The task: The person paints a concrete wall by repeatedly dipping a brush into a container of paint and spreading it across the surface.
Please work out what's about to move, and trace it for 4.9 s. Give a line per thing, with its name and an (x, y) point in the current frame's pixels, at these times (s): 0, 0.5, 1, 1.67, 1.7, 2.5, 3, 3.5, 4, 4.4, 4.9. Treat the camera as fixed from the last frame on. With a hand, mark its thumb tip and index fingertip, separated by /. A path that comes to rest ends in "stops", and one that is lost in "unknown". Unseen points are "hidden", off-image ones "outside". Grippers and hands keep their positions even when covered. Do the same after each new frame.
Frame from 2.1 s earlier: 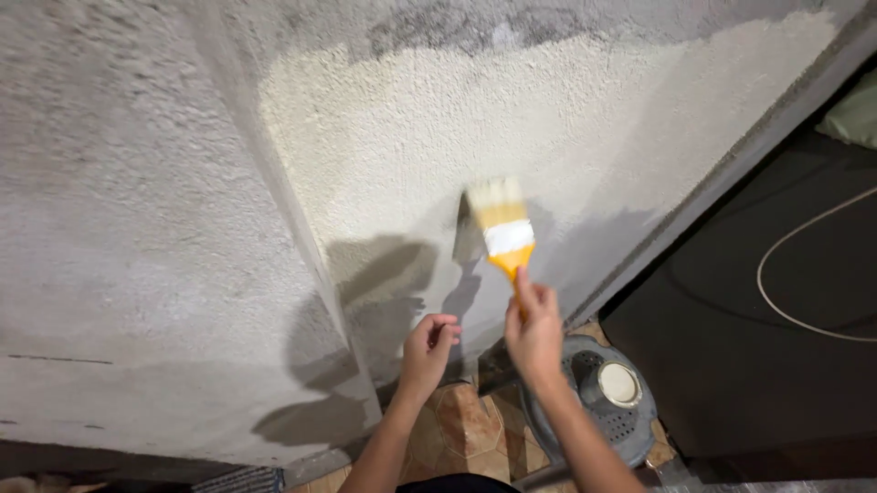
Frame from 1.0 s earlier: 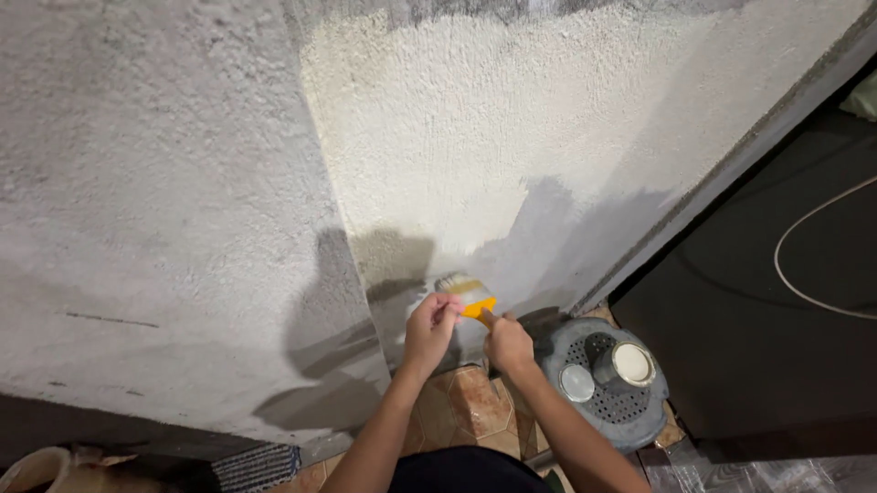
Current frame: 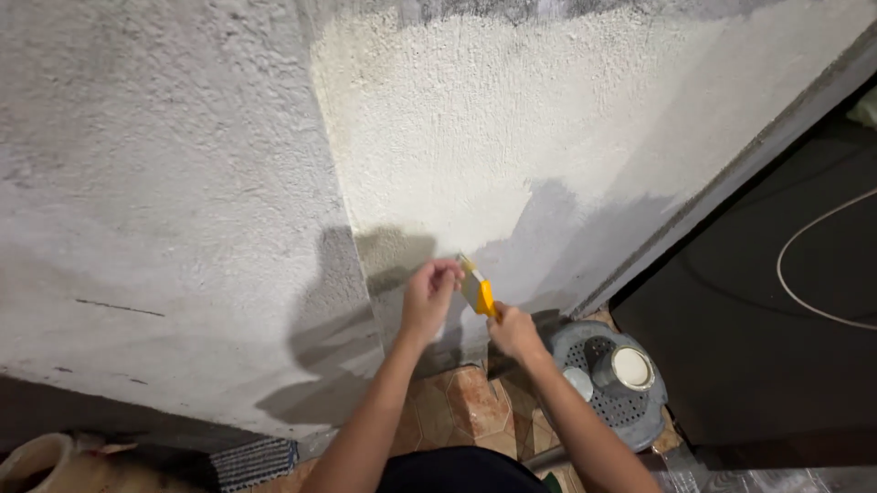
yellow-handled paintbrush: (481, 294) (480, 251) (471, 247) (472, 286) (472, 291) (473, 262) (475, 281) (460, 289) (479, 259) (505, 211) (481, 267)
left hand: (454, 274)/(460, 269) (431, 216)/(438, 208) (425, 215)/(431, 205) (433, 226)/(440, 219) (433, 228)/(440, 221) (421, 240)/(428, 235) (423, 248)/(430, 243) (418, 255)/(425, 250) (428, 255)/(434, 251) (433, 243)/(439, 239) (427, 243)/(434, 240)
right hand: (490, 317)/(493, 302) (494, 292)/(503, 264) (485, 290)/(490, 262) (487, 314)/(488, 290) (486, 321)/(486, 298) (482, 303)/(483, 284) (483, 321)/(486, 295) (479, 315)/(478, 293) (492, 299)/(500, 269) (512, 259)/(523, 233) (490, 287)/(493, 280)

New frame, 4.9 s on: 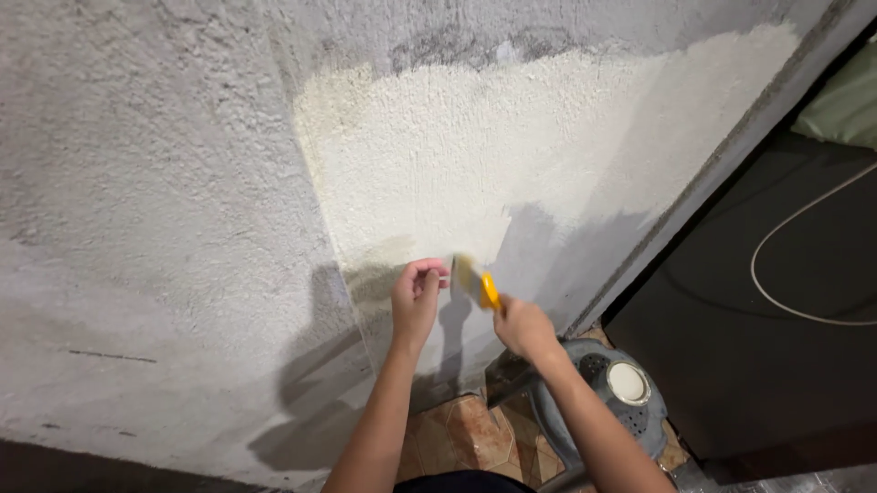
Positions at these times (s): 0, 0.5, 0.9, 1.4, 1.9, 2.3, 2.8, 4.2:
yellow-handled paintbrush: (486, 289) (492, 277) (495, 269) (504, 289) (498, 306) (531, 226) (499, 296) (513, 252)
left hand: (434, 270)/(440, 267) (441, 275)/(446, 270) (442, 275)/(448, 270) (436, 280)/(443, 275) (448, 277)/(453, 272) (455, 278)/(462, 273) (455, 276)/(460, 272) (461, 284)/(468, 280)
right hand: (497, 308)/(499, 301) (508, 311)/(510, 286) (508, 310)/(511, 280) (515, 315)/(512, 317) (506, 315)/(503, 333) (540, 259)/(531, 263) (515, 329)/(515, 297) (521, 285)/(525, 263)

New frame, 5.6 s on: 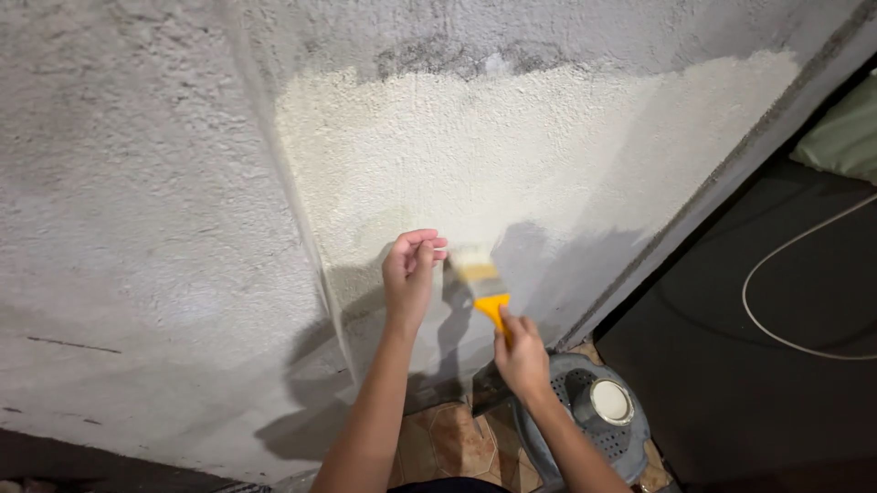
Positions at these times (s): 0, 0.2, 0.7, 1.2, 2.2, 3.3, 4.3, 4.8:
yellow-handled paintbrush: (489, 299) (488, 250) (511, 298) (510, 307) (554, 271) (573, 225) (612, 404) (617, 421)
left hand: (427, 243)/(436, 235) (422, 249)/(429, 242) (432, 256)/(438, 252) (470, 248)/(475, 242) (495, 255)/(500, 250) (481, 262)/(489, 258) (593, 342)/(600, 334) (610, 345)/(615, 337)
right hand: (499, 332)/(503, 307) (492, 288)/(500, 261) (516, 327)/(519, 319) (520, 317)/(512, 329) (561, 286)/(548, 299) (571, 265)/(582, 245) (608, 436)/(619, 426) (628, 452)/(631, 429)

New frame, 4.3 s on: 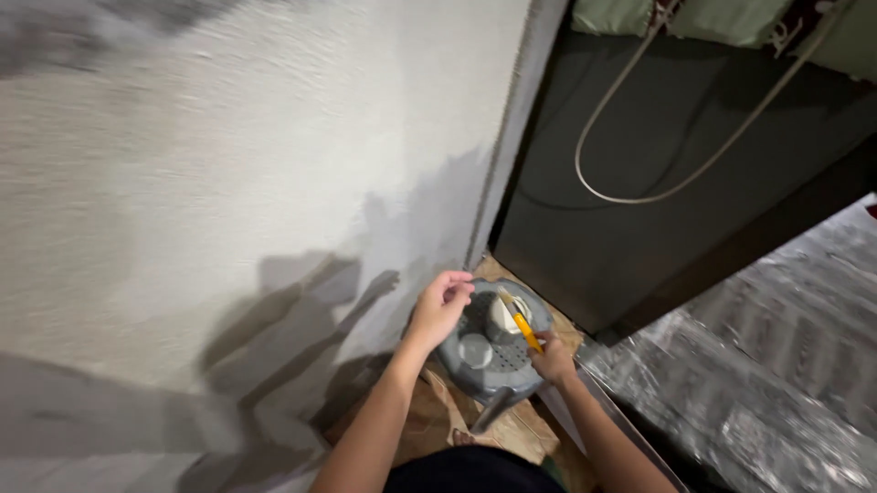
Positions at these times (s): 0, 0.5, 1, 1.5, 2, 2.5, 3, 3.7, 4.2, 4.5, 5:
yellow-handled paintbrush: (521, 320) (530, 333) (533, 332) (548, 337) (443, 271) (405, 284) (389, 253) (371, 281) (352, 297) (346, 269) (359, 256)
left hand: (465, 289)/(469, 277) (483, 282)/(485, 272) (495, 281)/(498, 272) (506, 277)/(509, 268) (419, 275)/(418, 265) (347, 299)/(350, 291) (353, 300)/(356, 293) (337, 302)/(341, 295) (328, 299)/(331, 293) (306, 310)/(313, 303) (308, 326)/(318, 320)
right hand: (527, 350)/(534, 335) (546, 355)/(543, 334) (555, 356)/(546, 336) (573, 356)/(560, 351) (464, 305)/(456, 282) (422, 311)/(417, 287) (411, 284)/(414, 257) (395, 314)/(389, 285) (373, 327)/(367, 302) (364, 308)/(364, 280) (374, 290)/(370, 278)

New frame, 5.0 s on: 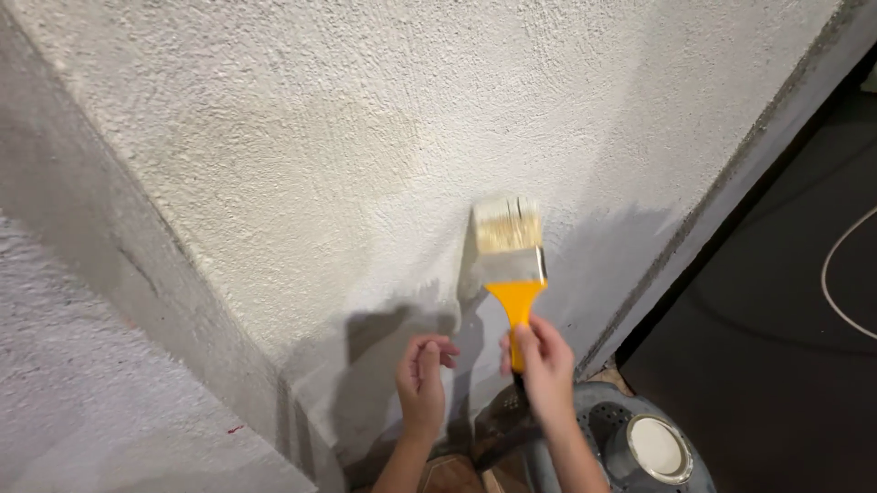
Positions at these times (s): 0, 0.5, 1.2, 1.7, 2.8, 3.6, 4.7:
yellow-handled paintbrush: (515, 285) (484, 299) (492, 339) (572, 274) (573, 269) (583, 272) (509, 288)
left hand: (433, 345)/(445, 343) (438, 350)/(449, 349) (467, 330)/(478, 328) (510, 330)/(515, 327) (532, 318)/(536, 316) (528, 334)/(533, 332) (508, 350)/(509, 339)
right hand: (522, 332)/(518, 315) (500, 341)/(491, 327) (514, 371)/(514, 356) (581, 318)/(584, 301) (596, 306)/(598, 286) (609, 306)/(588, 304) (516, 338)/(523, 314)

